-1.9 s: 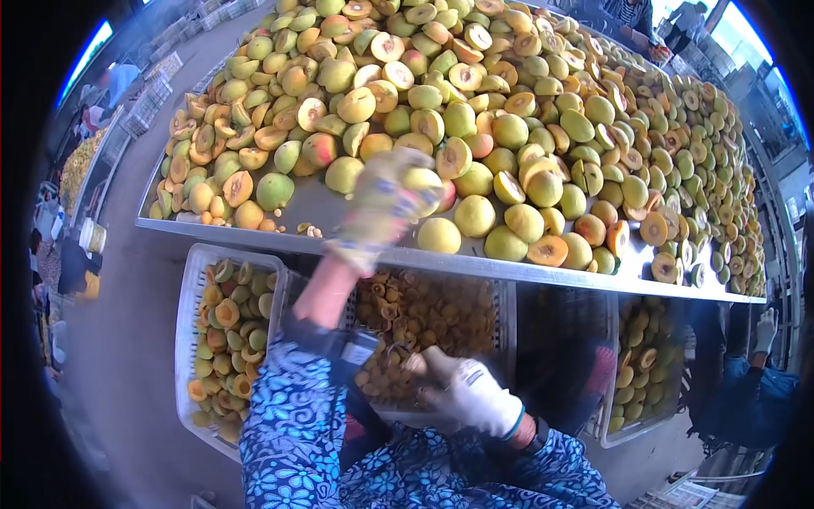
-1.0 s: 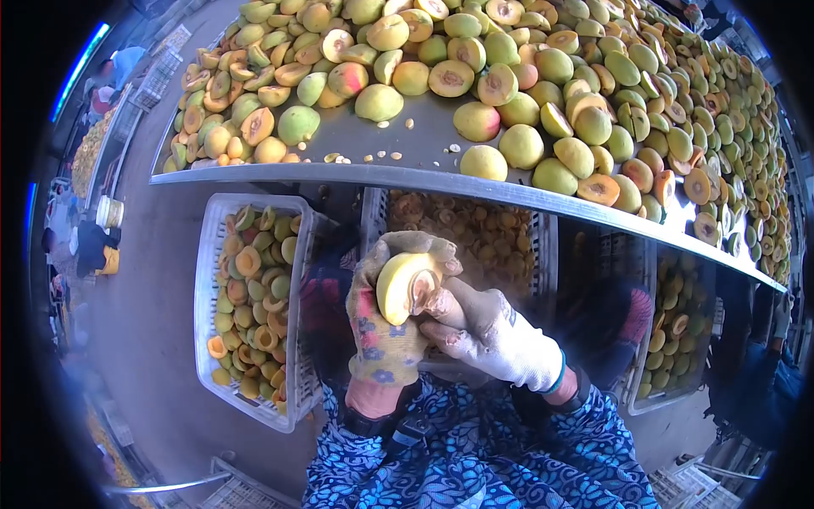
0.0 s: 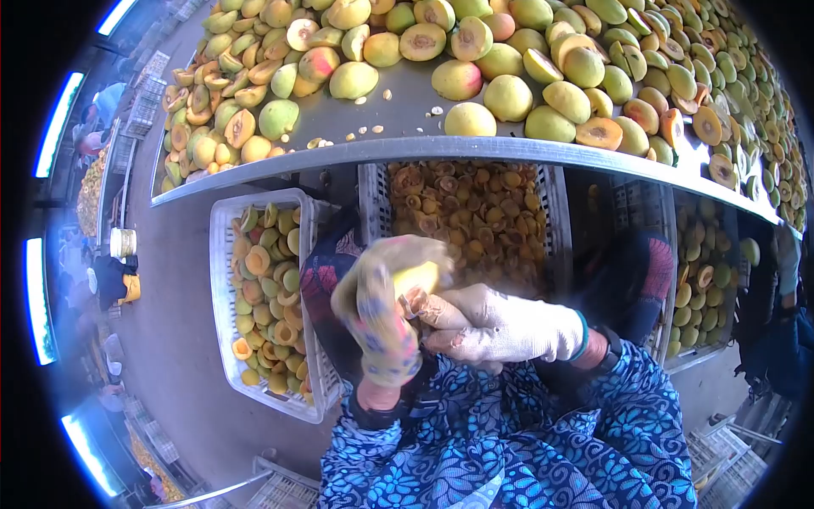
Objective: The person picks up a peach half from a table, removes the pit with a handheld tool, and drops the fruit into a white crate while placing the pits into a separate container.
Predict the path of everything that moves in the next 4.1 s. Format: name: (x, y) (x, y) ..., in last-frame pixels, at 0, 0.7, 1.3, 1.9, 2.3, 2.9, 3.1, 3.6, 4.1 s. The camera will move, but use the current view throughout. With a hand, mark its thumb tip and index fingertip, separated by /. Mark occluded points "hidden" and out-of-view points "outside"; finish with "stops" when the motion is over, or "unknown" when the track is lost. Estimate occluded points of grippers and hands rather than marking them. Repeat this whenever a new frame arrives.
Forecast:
metal loop pitting tool with wooden handle: (427, 307) (436, 308) (485, 304) (428, 293) (448, 287) (444, 282) (449, 269) (437, 253) (438, 258)
yellow-green peach half: (354, 79) (354, 79) (354, 79) (365, 78) (298, 179) (408, 264) (424, 248) (420, 223) (430, 227)
left hand: (386, 288)/(414, 248) (384, 226)/(443, 253) (247, 269)/(227, 254) (364, 94)/(359, 63) (223, 153)/(304, 116) (341, 258)/(397, 205) (370, 238)/(412, 197) (397, 200)/(423, 196) (411, 200)/(436, 200)
right hand: (434, 340)/(435, 342) (449, 341)/(460, 358) (486, 328)/(488, 305) (444, 323)/(445, 297) (439, 332)/(444, 308) (427, 327)/(434, 289) (438, 306)/(443, 277) (435, 281)/(428, 260) (432, 292)/(419, 277)

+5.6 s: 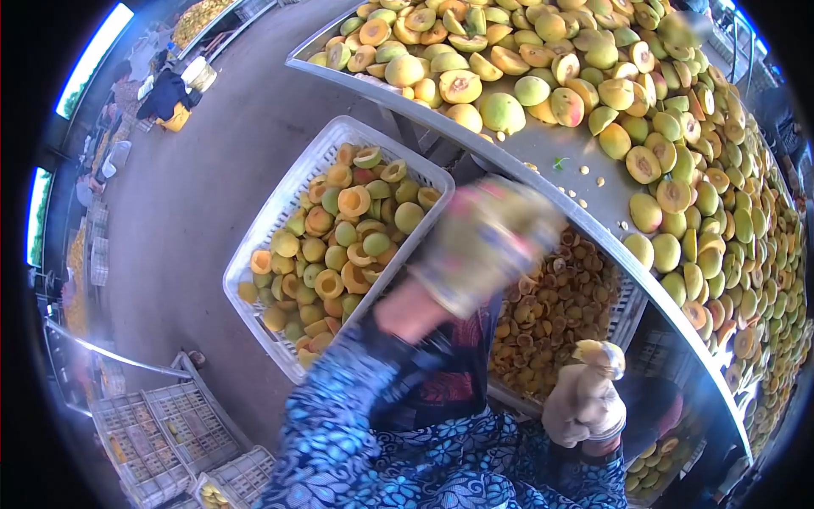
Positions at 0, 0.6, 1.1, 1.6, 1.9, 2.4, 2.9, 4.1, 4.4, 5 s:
metal loop pitting tool with wooden handle: (599, 363) (542, 358) (560, 351) (611, 361) (601, 360) (589, 346) (578, 352) (577, 367) (578, 356) (591, 335)
yellow peach half: (637, 251) (637, 251) (604, 169) (611, 329) (597, 337) (587, 323) (576, 332) (585, 342) (593, 335) (541, 293)
left hand: (544, 227)/(540, 219) (640, 217)/(632, 195) (620, 170)/(619, 158) (622, 303)/(639, 299) (615, 313)/(622, 310) (601, 301)/(607, 298) (599, 316)/(601, 310) (615, 306)/(604, 336) (624, 308)/(611, 326) (533, 231)/(569, 270)
right hand: (590, 401)/(574, 380) (532, 387)/(540, 373) (557, 384)/(566, 364) (596, 388)/(595, 374) (591, 383)/(587, 365) (580, 371)/(581, 354) (572, 372)/(578, 355) (576, 391)/(551, 392) (575, 377)/(550, 372) (579, 381)/(571, 396)

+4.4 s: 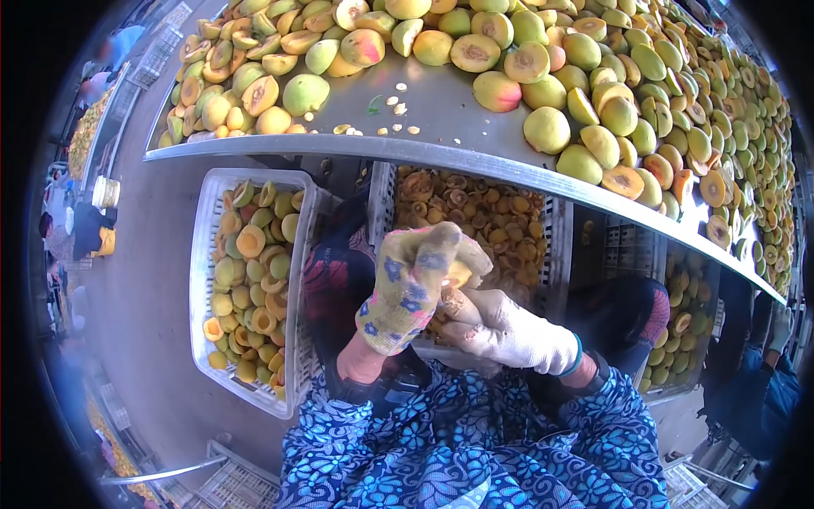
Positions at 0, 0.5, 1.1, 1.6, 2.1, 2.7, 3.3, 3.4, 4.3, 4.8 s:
metal loop pitting tool with wooden handle: (455, 302) (436, 280) (455, 312) (476, 300) (486, 296) (468, 323) (458, 286) (452, 299) (513, 269) (504, 290)
yellow peach half: (458, 272) (365, 258) hidden hidden hidden hidden hidden hidden hidden hidden
yellow peach half with red blush: (497, 90) (497, 90) (499, 91) (406, 134) (452, 272) (460, 294) (324, 240) hidden hidden hidden
pale green peach half: (527, 62) (527, 62) (527, 62) (527, 62) (527, 62) (527, 62) (527, 62) (527, 62) (466, 179) (497, 273)
left hand: (454, 232)/(473, 254) (325, 201)/(384, 218) (489, 106)/(484, 67) (386, 65)/(454, 77) (417, 243)/(483, 228) (454, 262)/(481, 268) (276, 202)/(316, 209) (258, 243)/(243, 213) (452, 115)/(487, 119) (453, 249)/(492, 217)
right hand: (449, 332)/(439, 329) (440, 341)/(450, 356) (454, 341)/(462, 315) (480, 338)/(483, 316) (469, 335)/(478, 314) (464, 356)/(460, 355) (461, 341)/(468, 348) (460, 326)/(461, 317) (492, 312)/(500, 294) (487, 329)/(481, 300)

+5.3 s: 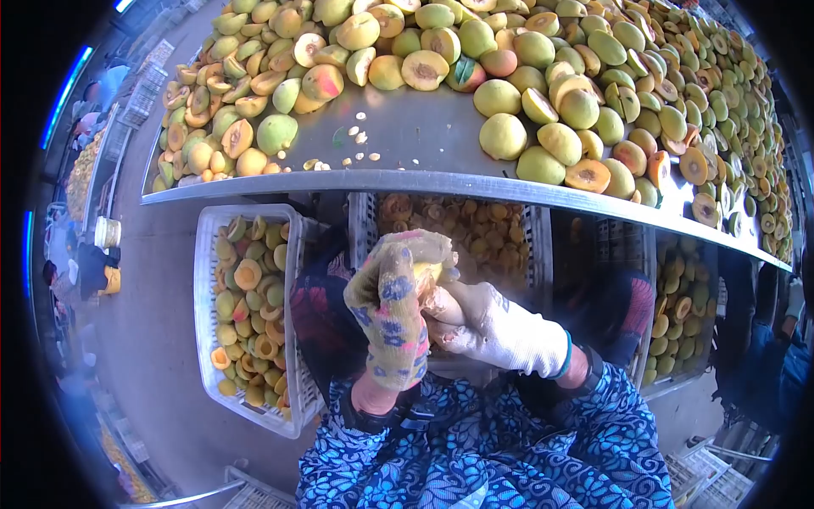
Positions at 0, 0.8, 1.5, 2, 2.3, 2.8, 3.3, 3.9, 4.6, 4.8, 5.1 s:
metal loop pitting tool with wooden handle: (436, 300) (415, 330) (433, 309) (441, 309) (449, 297) (441, 311) (444, 284) (426, 293) (435, 326) (438, 338) (422, 340)
pale green peach half: (426, 275) (418, 302) (219, 288) hidden hidden hidden hidden hidden hidden hidden hidden
yellow-green peach half: (502, 136) (502, 136) (502, 136) (514, 136) (443, 128) (410, 282) (429, 263) (409, 267) (438, 298) (447, 308) (432, 307)
left hand: (393, 250)/(428, 244) (415, 263)/(432, 296) (205, 284)/(201, 271) (522, 141)/(520, 111) (411, 87)/(449, 80) (357, 273)/(394, 243) (398, 241)/(410, 231) (410, 241)/(418, 243) (450, 269)/(452, 278) (460, 294)/(464, 288) (393, 277)/(439, 282)
right hand: (429, 332)/(421, 308) (411, 361)/(423, 369) (436, 328)/(441, 308) (434, 339)/(445, 319) (449, 329)/(460, 311) (424, 345)/(436, 327) (424, 307)/(432, 291) (426, 325)/(417, 321) (430, 352)/(446, 374) (444, 359)/(455, 381) (441, 359)/(447, 382)

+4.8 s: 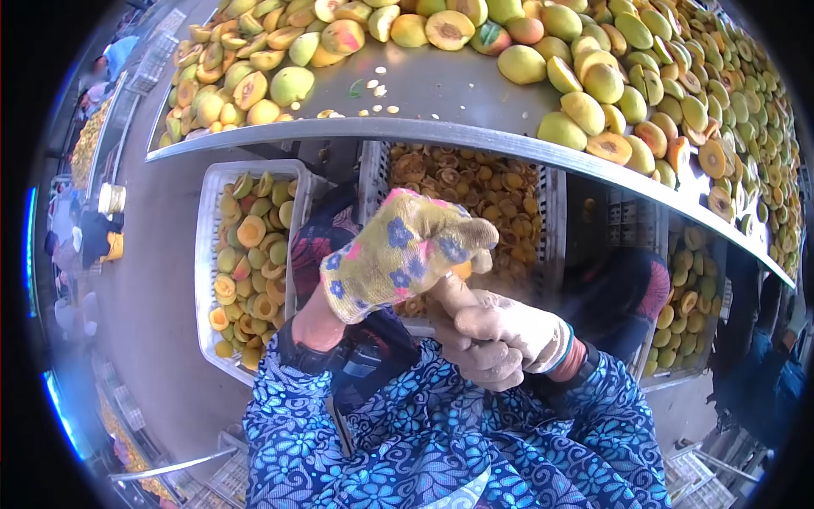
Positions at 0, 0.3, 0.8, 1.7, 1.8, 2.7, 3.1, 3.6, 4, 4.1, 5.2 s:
metal loop pitting tool with wooden handle: (452, 293) (435, 293) (477, 257) (533, 208) (534, 206) (452, 244) (457, 256) (444, 252) (434, 253) (433, 256) (444, 276)
yellow-green peach half: (460, 266) (446, 262) (245, 250) hidden hidden hidden hidden hidden hidden hidden hidden
yellow-green peach half: (521, 64) (521, 64) (521, 64) (531, 65) (518, 69) (398, 228) (428, 241) (427, 228) (419, 231) (419, 234) (451, 247)
left hand: (480, 244)/(482, 242) (411, 215)/(457, 232) (228, 244)/(215, 224) (528, 72)/(537, 53) (520, 77)/(523, 46) (342, 191)/(399, 183) (381, 208)/(419, 195) (397, 201)/(427, 191) (390, 197)/(423, 198) (390, 196)/(423, 202) (443, 206)/(462, 231)
right hand: (458, 315)/(466, 342) (456, 314)/(458, 342) (458, 309)/(460, 292) (520, 226)/(510, 226) (522, 228)/(507, 232) (442, 277)/(442, 271) (447, 287)/(449, 266) (432, 277)/(442, 258) (424, 280)/(425, 260) (426, 282)/(426, 260) (440, 301)/(451, 323)

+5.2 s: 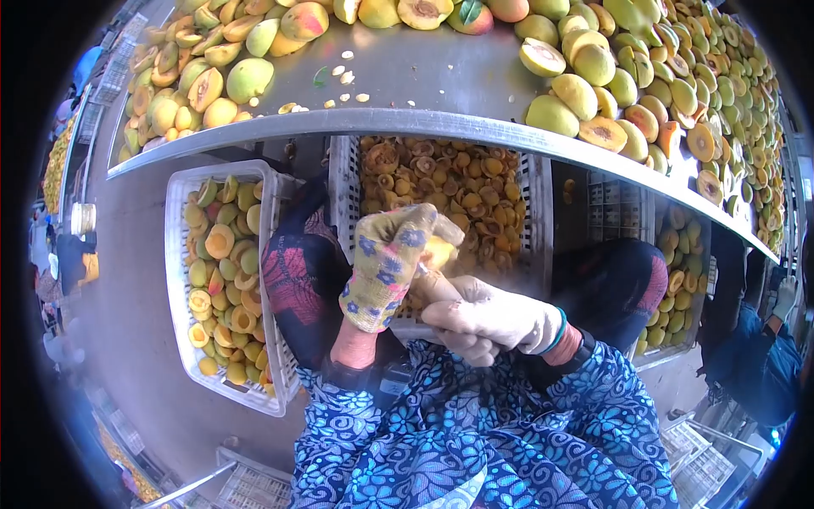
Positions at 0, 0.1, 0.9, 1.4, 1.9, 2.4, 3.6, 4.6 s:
metal loop pitting tool with wooden handle: (434, 285) (435, 290) (660, 26) outside outside (585, 123) (456, 296) (450, 336)
yellow-green peach half: (438, 251) (446, 265) hidden hidden hidden hidden hidden hidden
yellow peach half: hidden hidden hidden hidden (343, 57) (418, 191) (436, 281) (448, 320)
reddish peach half with green leaf: (471, 17) (471, 17) (471, 17) (471, 17) (488, 65) hidden (520, 59) (520, 59)
left hand: (429, 208)/(450, 233) (433, 214)/(458, 244) (85, 176)/(82, 143) outside (342, 60)/(337, 29) (302, 182)/(406, 63) (463, 260)/(455, 222) (422, 291)/(446, 257)
right hand: (432, 314)/(445, 334) (445, 319)/(457, 342) (638, 38)/(641, 32) outside outside (502, 209)/(474, 186) (452, 337)/(459, 307) (446, 382)/(436, 366)

